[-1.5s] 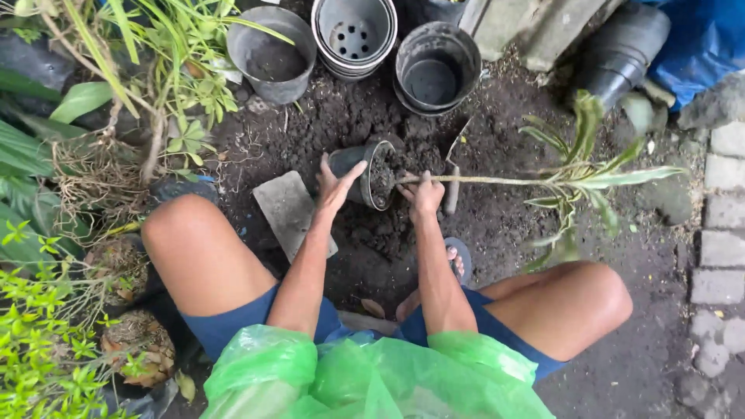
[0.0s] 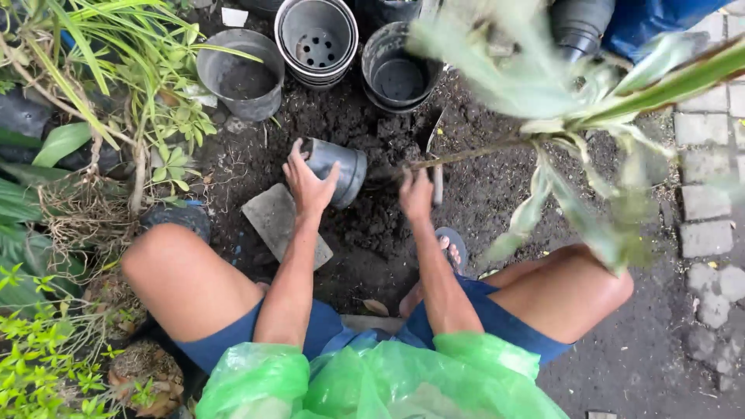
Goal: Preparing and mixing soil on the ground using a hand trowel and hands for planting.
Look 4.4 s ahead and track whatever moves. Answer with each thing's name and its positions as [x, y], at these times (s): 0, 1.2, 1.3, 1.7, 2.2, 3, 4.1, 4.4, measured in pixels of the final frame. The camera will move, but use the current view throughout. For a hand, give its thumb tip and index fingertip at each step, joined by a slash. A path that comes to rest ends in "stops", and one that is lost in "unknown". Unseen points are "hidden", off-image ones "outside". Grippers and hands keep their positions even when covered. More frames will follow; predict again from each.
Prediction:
small black plastic pot: [334, 173] [360, 132] [369, 110] [376, 157] [377, 162] [373, 168] [377, 119] [382, 169]
long-stemmed plant with variegated leaves: [536, 136] [578, 89] [578, 76] [600, 60] [585, 57] [590, 94] [587, 89] [584, 95]
left hand: [336, 166]/[300, 141] [378, 142]/[340, 83] [388, 124]/[349, 59] [401, 183]/[378, 133] [395, 177]/[369, 134] [384, 197]/[359, 147] [395, 151]/[375, 90] [347, 190]/[365, 159]
right hand: [405, 171]/[407, 173] [485, 129]/[478, 127] [519, 108]/[515, 104] [561, 98]/[554, 99] [565, 90]/[548, 104] [556, 108]/[562, 120] [546, 115]/[552, 127] [549, 114]/[554, 126]

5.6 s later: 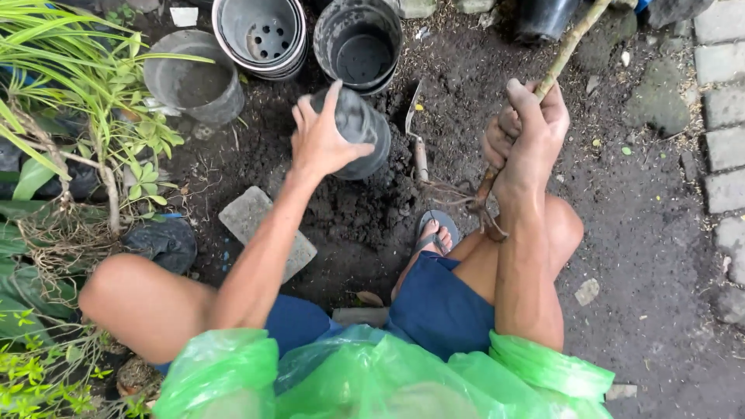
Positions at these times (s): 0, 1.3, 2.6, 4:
small black plastic pot: [352, 136] [327, 126] [331, 161] [351, 139]
long-stemmed plant with variegated leaves: [563, 56] [541, 60] [75, 122] [75, 122]
left hand: [374, 148]/[338, 84] [344, 153]/[300, 74] [336, 188]/[311, 171] [285, 165]/[290, 161]
right hand: [519, 82]/[527, 97] [510, 91]/[517, 100] [300, 186]/[295, 177] [340, 173]/[352, 127]

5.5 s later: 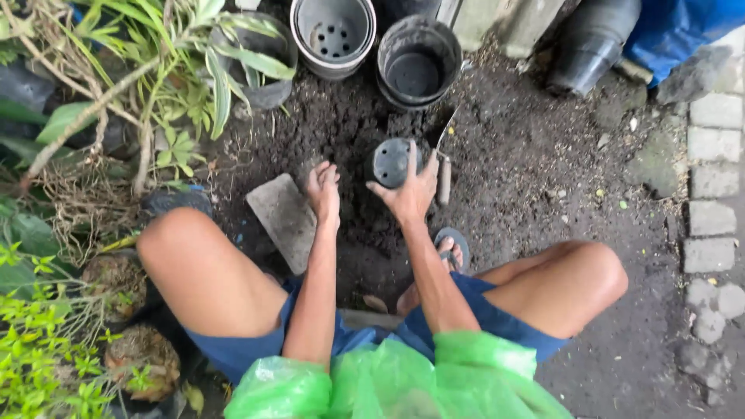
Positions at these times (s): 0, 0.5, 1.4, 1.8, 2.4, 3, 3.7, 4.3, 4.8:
small black plastic pot: [402, 164] [410, 154] [401, 183] [493, 148] [505, 83] stops
metal hand trowel: [443, 151] [443, 151] [443, 151] [443, 151] [443, 151] [440, 159] [433, 167] [429, 195] [454, 175]
pot-shaped soil clump: hidden hidden hidden [401, 166] [401, 166] [393, 169] [366, 192] [368, 195] [382, 199]
left hand: [333, 167]/[328, 164] [343, 163]/[339, 155] [368, 177]/[361, 159] [378, 177]/[393, 179] [388, 185]/[389, 173] [411, 197]/[390, 138] [378, 217]/[345, 175] [372, 237]/[366, 198] [380, 192]/[371, 184]
right hand: [370, 187]/[414, 142] [381, 165]/[420, 120] [409, 192]/[408, 193] [480, 177]/[480, 182] [454, 173]/[437, 170] [442, 191]/[451, 195] [426, 186]/[426, 192] [410, 206]/[424, 211] [431, 118]/[433, 131]

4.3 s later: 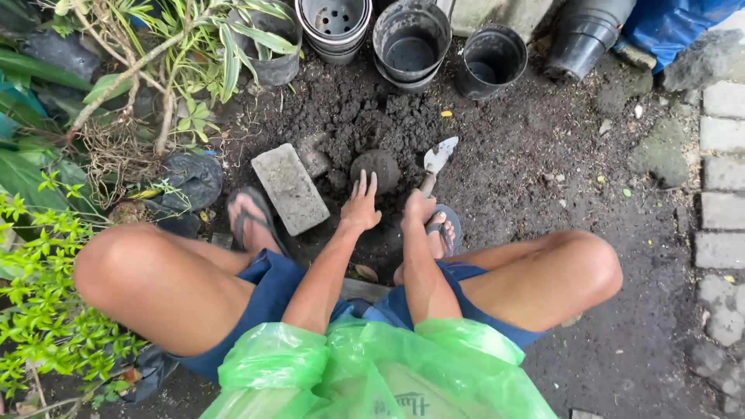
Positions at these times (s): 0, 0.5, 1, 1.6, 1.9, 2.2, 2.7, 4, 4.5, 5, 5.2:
metal hand trowel: [433, 171] [450, 135] [450, 135] [450, 135] [450, 135] [450, 135] [450, 135] [425, 150] [439, 162] [423, 157] [410, 144]
stack of black plastic pots: [411, 44] [411, 44] [451, 56] [576, 32] [600, 132] [499, 81] [534, 55] [585, 93] stops
pot-shaped soil clump: [375, 172] [388, 177] [390, 174] [391, 174] [386, 175] [388, 172] [387, 171] [391, 181] [378, 179] [374, 181] [371, 180]
left hand: [377, 212]/[373, 175] [387, 170]/[378, 163] [404, 186]/[375, 155] [402, 185]/[376, 155] [398, 186]/[373, 154] [398, 184]/[373, 153] [399, 182]/[373, 151] [398, 202]/[387, 169] [385, 193]/[364, 178] [384, 188]/[360, 173] [380, 187]/[361, 177]
right hand: [417, 189]/[432, 196] [435, 95]/[439, 111] [451, 95]/[462, 104] [542, 103]/[546, 105] [563, 174]/[567, 177] [495, 126]/[501, 134] [512, 112]/[518, 116] [471, 144]/[481, 149] [424, 190]/[439, 194] [416, 183]/[427, 189] [412, 186]/[416, 188]

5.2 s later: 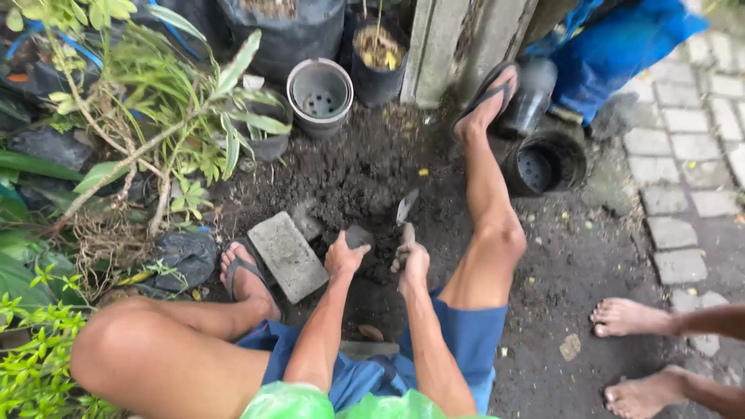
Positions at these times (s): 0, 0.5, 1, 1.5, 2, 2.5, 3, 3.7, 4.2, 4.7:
metal hand trowel: [406, 218] [408, 236] [408, 219] [390, 209] [401, 196] [398, 203] [395, 202] [391, 202] [383, 204] [411, 197]
left hand: [366, 246]/[346, 237] [350, 239]/[335, 224] [365, 232]/[356, 234] [360, 226]/[350, 239] [377, 229]/[362, 225] [370, 225]/[357, 232] [356, 226]/[344, 232] [371, 232]/[366, 244] [373, 232]/[372, 231] [361, 222]/[357, 233]
right hand: [400, 246]/[404, 247] [400, 268]/[397, 269] [385, 250]/[389, 253] [365, 243]/[372, 240] [378, 233]/[390, 229] [373, 236]/[391, 236] [371, 242]/[386, 238] [377, 242]/[385, 245] [376, 245]/[380, 238] [390, 234]/[398, 230]

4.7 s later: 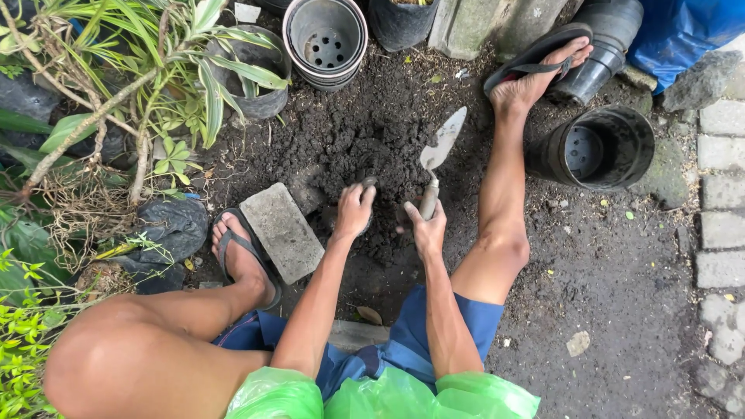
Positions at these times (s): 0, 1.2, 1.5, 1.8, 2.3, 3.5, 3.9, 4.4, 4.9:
metal hand trowel: [434, 164] [421, 160] [460, 178] [418, 166] [420, 181] [518, 80] [398, 198] [565, 116] [433, 180]
pot-shaped soil clump: [362, 206] [380, 214] [356, 212] [362, 197] [367, 187] [376, 182] [376, 182] [372, 189] [381, 172]
left hand: [375, 188]/[370, 197] [378, 237]/[370, 196] [373, 206]/[344, 204] [368, 196]/[351, 193] [364, 166]/[368, 174] [321, 173]/[319, 162] [316, 188]/[307, 172] [388, 205]/[371, 182] [394, 189]/[377, 156]
right hand: [406, 202]/[416, 198] [380, 209]/[402, 205] [406, 198]/[425, 205] [399, 203]/[415, 206] [412, 223]/[412, 233] [476, 98]/[466, 105] [384, 236]/[395, 231] [462, 145]/[464, 158] [410, 205]/[407, 218]

